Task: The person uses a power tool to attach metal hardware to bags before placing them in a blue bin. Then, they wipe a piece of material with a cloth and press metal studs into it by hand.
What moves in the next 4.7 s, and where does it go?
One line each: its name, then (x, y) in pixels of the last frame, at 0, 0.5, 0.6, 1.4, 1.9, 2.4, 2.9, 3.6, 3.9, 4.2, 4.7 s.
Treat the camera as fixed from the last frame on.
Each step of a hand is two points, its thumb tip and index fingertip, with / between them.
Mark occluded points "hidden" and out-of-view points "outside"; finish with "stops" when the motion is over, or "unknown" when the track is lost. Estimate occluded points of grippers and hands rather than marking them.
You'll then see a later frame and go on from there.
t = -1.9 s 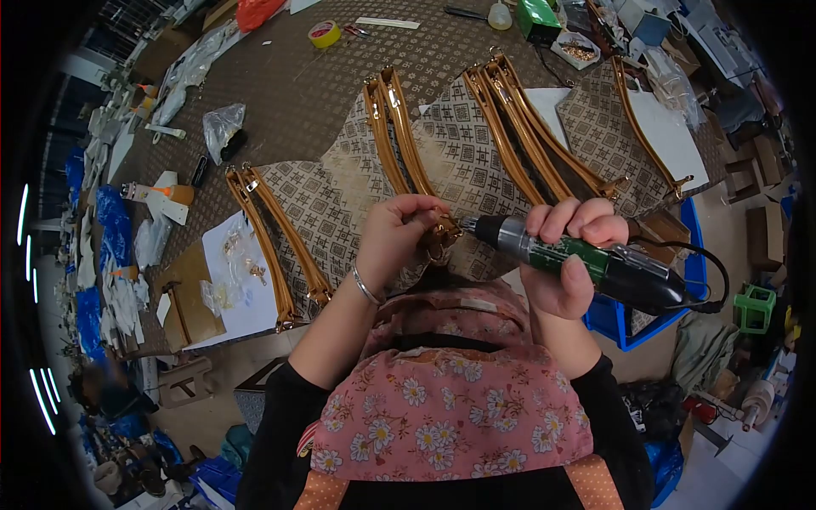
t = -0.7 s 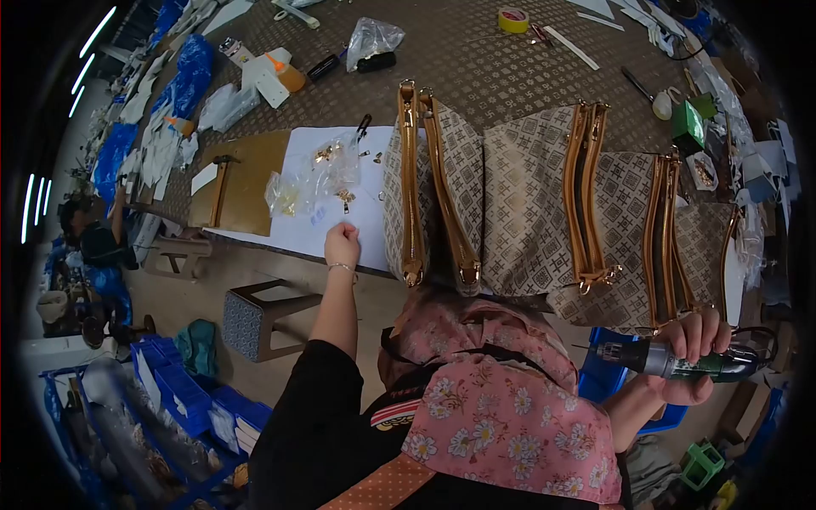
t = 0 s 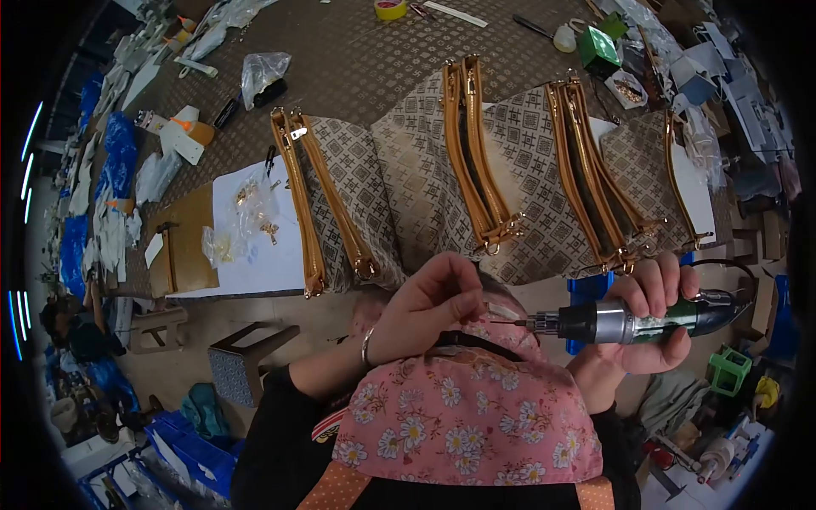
green and black electric screwdriver: (644, 319) (648, 318) (648, 318) (645, 340) (653, 316) (648, 293) (643, 285) (639, 293) (644, 296) (651, 301) (596, 295)
beige patterned handbag with tan trim: (431, 166) (431, 166) (431, 166) (431, 166) (427, 151) (426, 147) (425, 147) (425, 148) (427, 150) (430, 173) (430, 173)
left hand: (474, 296)/(469, 289) (497, 300)/(497, 293) (497, 301)/(497, 294) (502, 295)/(502, 288) (512, 231)/(526, 218) (500, 222)/(511, 218) (498, 220)/(507, 217) (499, 223)/(510, 221) (504, 228)/(512, 222) (436, 288)/(448, 254) (283, 262)/(279, 260)
right hand: (687, 338)/(693, 295) (683, 334)/(691, 296) (681, 333)/(689, 294) (663, 373)/(680, 328) (672, 346)/(692, 303) (658, 308)/(682, 269) (650, 299)/(673, 263) (643, 305)/(662, 275) (648, 312)/(666, 278) (678, 322)/(689, 286) (629, 313)/(642, 271)

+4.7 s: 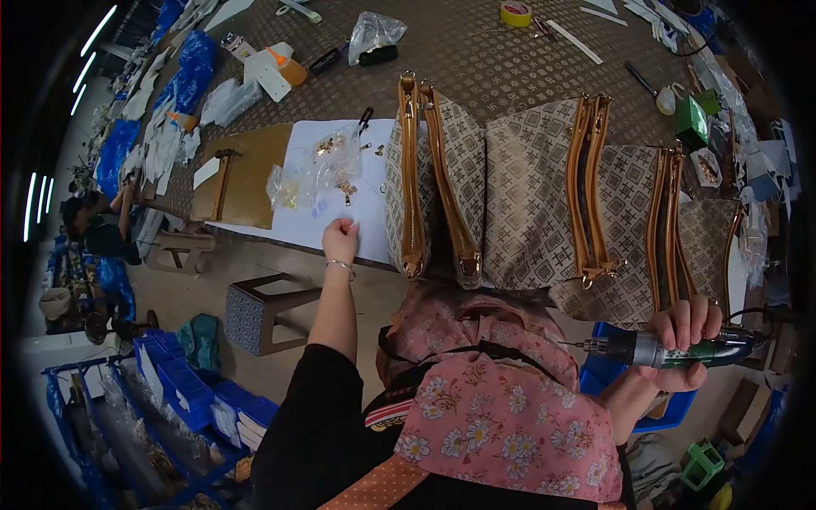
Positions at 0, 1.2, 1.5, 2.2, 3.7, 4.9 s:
green and black electric screwdriver: (673, 348) (635, 327) (600, 332) (581, 349) (595, 374) (581, 319)
beige patterned handbag with tan trim: (455, 182) (455, 182) (455, 182) (455, 182) (450, 156) (455, 161)
left hand: (352, 226)/(348, 223) (362, 243)/(355, 233) (430, 304)/(436, 294) (427, 302)/(432, 295) (467, 250)/(490, 246) (475, 234)/(485, 239)
right hand: (694, 369)/(707, 339) (681, 350)/(696, 291) (654, 357)/(671, 297) (622, 385)/(657, 323) (605, 430)/(662, 382) (569, 349)/(622, 299)

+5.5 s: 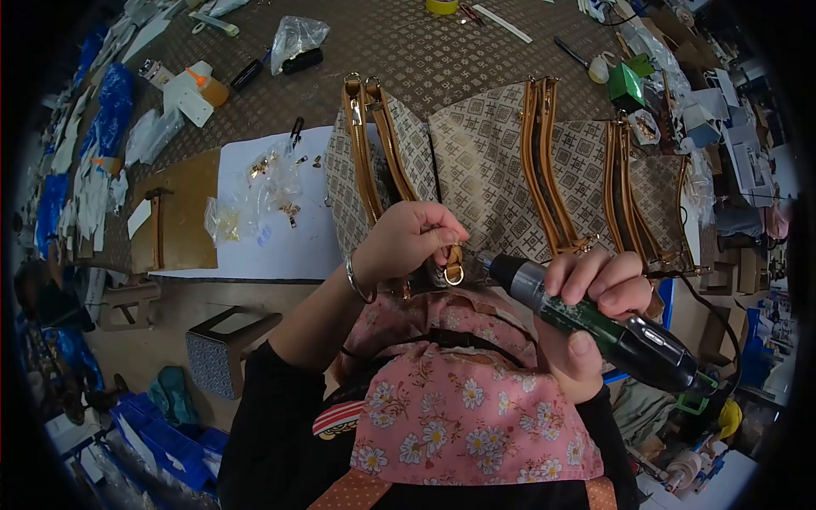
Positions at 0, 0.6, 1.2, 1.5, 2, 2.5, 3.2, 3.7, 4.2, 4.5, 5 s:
green and black electric screwdriver: (593, 321) (597, 331) (614, 330) (599, 333) (569, 334) (559, 334) (552, 351) (541, 376) (535, 384) (542, 375) (542, 352)
beige patterned handbag with tan trim: (353, 178) (353, 178) (353, 178) (353, 178) (353, 178) (353, 178) (353, 178) (353, 178) (353, 178) (350, 197) (354, 189)
beige patterned handbag with tan trim: (405, 163) (406, 162) (406, 180) stops
left hand: (451, 235)/(461, 241) (452, 241)/(461, 247) (304, 236)/(300, 234) (311, 238)/(304, 239) (373, 327)/(370, 317) (388, 335)/(389, 328) (390, 330)/(389, 323) (388, 326)/(392, 318) (383, 325)/(385, 317) (375, 319)/(380, 294) (383, 275)/(392, 269)
right hand: (572, 341)/(612, 306) (569, 352)/(604, 318) (628, 378)/(656, 326) (612, 377)/(637, 322) (619, 365)/(632, 301) (612, 354)/(623, 289) (595, 383)/(618, 320) (566, 420)/(603, 360) (556, 431)/(600, 371) (568, 424)/(606, 362) (566, 400)/(611, 335)

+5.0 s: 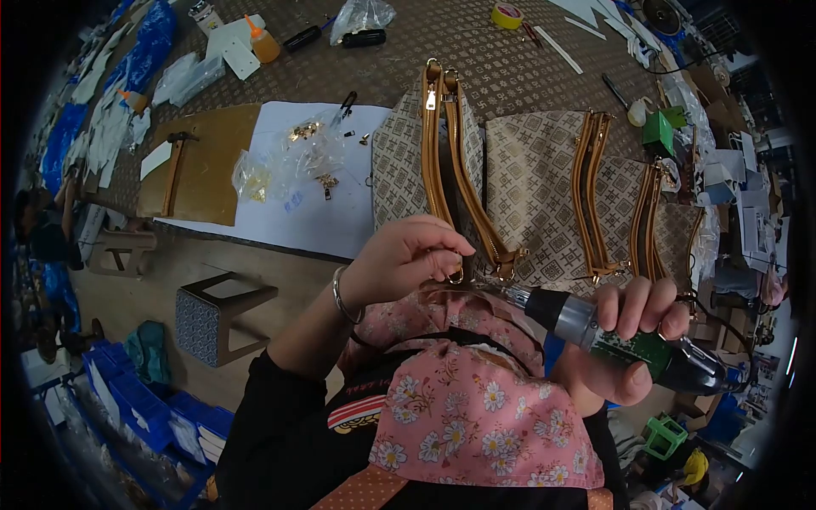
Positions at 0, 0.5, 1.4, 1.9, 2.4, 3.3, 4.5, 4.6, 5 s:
green and black electric screwdriver: (621, 340) (598, 323) (590, 325) (596, 320) (601, 319) (599, 330) (703, 325) (727, 333) (764, 352)
left hand: (454, 260)/(463, 255) (447, 240)/(454, 242) (451, 241)/(458, 245) (456, 244)/(462, 246) (463, 247)/(470, 249) (464, 245)/(470, 247) (467, 254)/(476, 249) (468, 264)/(479, 248) (464, 271)/(468, 246)
right hand: (643, 378)/(670, 331) (608, 362)/(644, 317) (581, 359)/(634, 318) (590, 352)/(634, 306) (593, 348)/(639, 299) (573, 357)/(622, 316) (738, 341)/(743, 308) (757, 344)/(759, 318) (770, 374)/(769, 366)

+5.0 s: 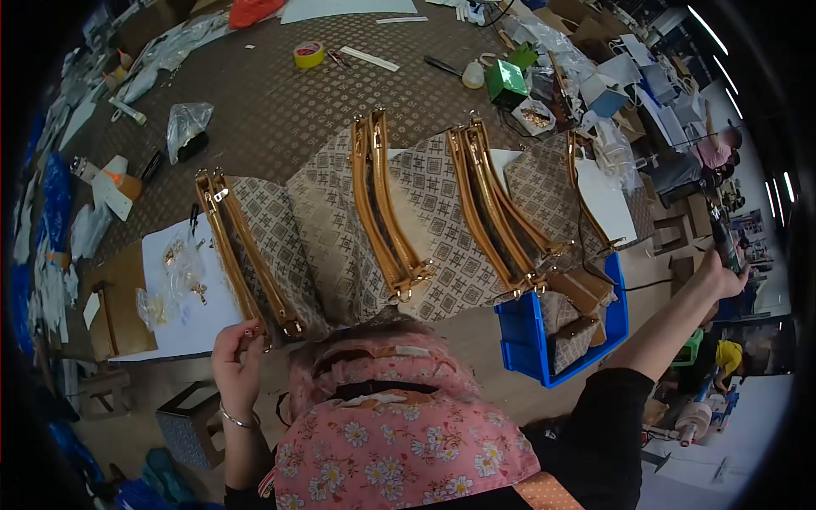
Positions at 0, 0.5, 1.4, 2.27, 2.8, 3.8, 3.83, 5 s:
beige patterned handbag with tan trim: (229, 261) (244, 263) (237, 284) (195, 289) (205, 275) (214, 280) (214, 280) (211, 288)
left hand: (258, 342)/(250, 321) (281, 346)/(256, 324) (278, 349)/(249, 320) (250, 350)/(238, 340) (246, 338)/(237, 332) (252, 340)/(247, 333) (253, 340)/(248, 333) (251, 339)/(239, 342)
right hand: (746, 262)/(740, 253) (766, 197)/(764, 189) (608, 187)/(614, 180) (243, 350)/(230, 334) (253, 326)/(246, 321) (254, 332)/(259, 327) (254, 332)/(259, 327) (254, 330)/(250, 325)

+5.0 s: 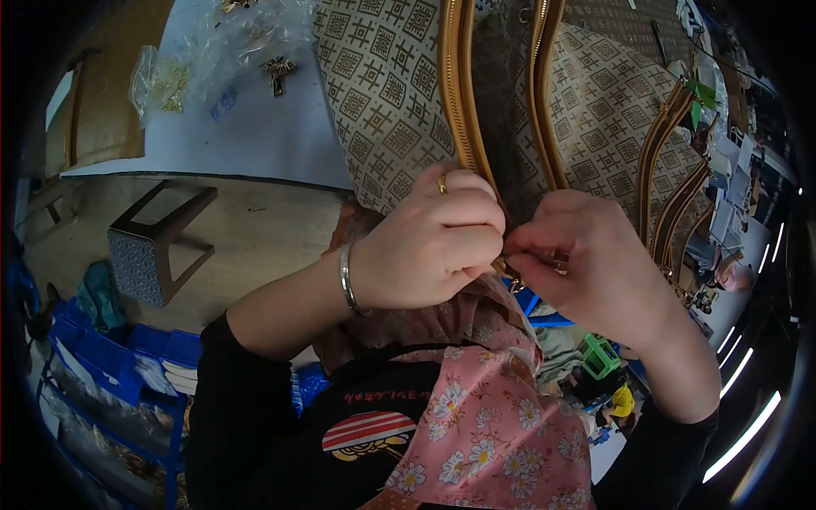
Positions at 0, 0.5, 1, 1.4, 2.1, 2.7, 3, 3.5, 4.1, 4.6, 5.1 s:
beige patterned handbag with tan trim: (405, 96) (403, 95) (408, 86) (422, 94) (459, 82) (608, 104) (647, 156) (674, 222) (681, 229) (668, 224) (646, 207)
beige patterned handbag with tan trim: (535, 108) (535, 108) (535, 108) (535, 108) (535, 108) (573, 99) (596, 124) (613, 134) (612, 140) (602, 143) (586, 129)
beige patterned handbag with tan trim: (603, 134) (603, 134) (603, 134) (603, 134) (603, 134) (603, 134) (603, 134) (618, 128) (606, 132) (600, 124) (586, 115)
beige patterned handbag with tan trim: (657, 159) (657, 159) (657, 159) (657, 159) (657, 159) (657, 159) (657, 159) (640, 184) (619, 194) (612, 186) (615, 173)
bunch of beige patterned handbags: (676, 217) (676, 217) (676, 217) (676, 217) (676, 217) (674, 229) (670, 225) (682, 313) (639, 404) (639, 346) (658, 333)
left hand: (476, 254)/(467, 262) (475, 267)/(489, 256) (482, 282)/(513, 251) (481, 289)/(488, 286) (502, 295)/(511, 279) (594, 285)/(643, 216) (609, 279)/(661, 229) (607, 270)/(651, 239) (605, 265)/(654, 235) (595, 264)/(643, 233) (593, 260)/(618, 220)
right hand: (534, 266)/(529, 251) (533, 325)/(526, 308) (531, 338)/(562, 288) (531, 351)/(562, 315) (535, 338)/(558, 310) (628, 295)/(650, 304) (643, 284)/(661, 282) (658, 326)/(665, 318) (629, 426)/(630, 427) (622, 318)/(626, 317) (664, 272)/(673, 276)

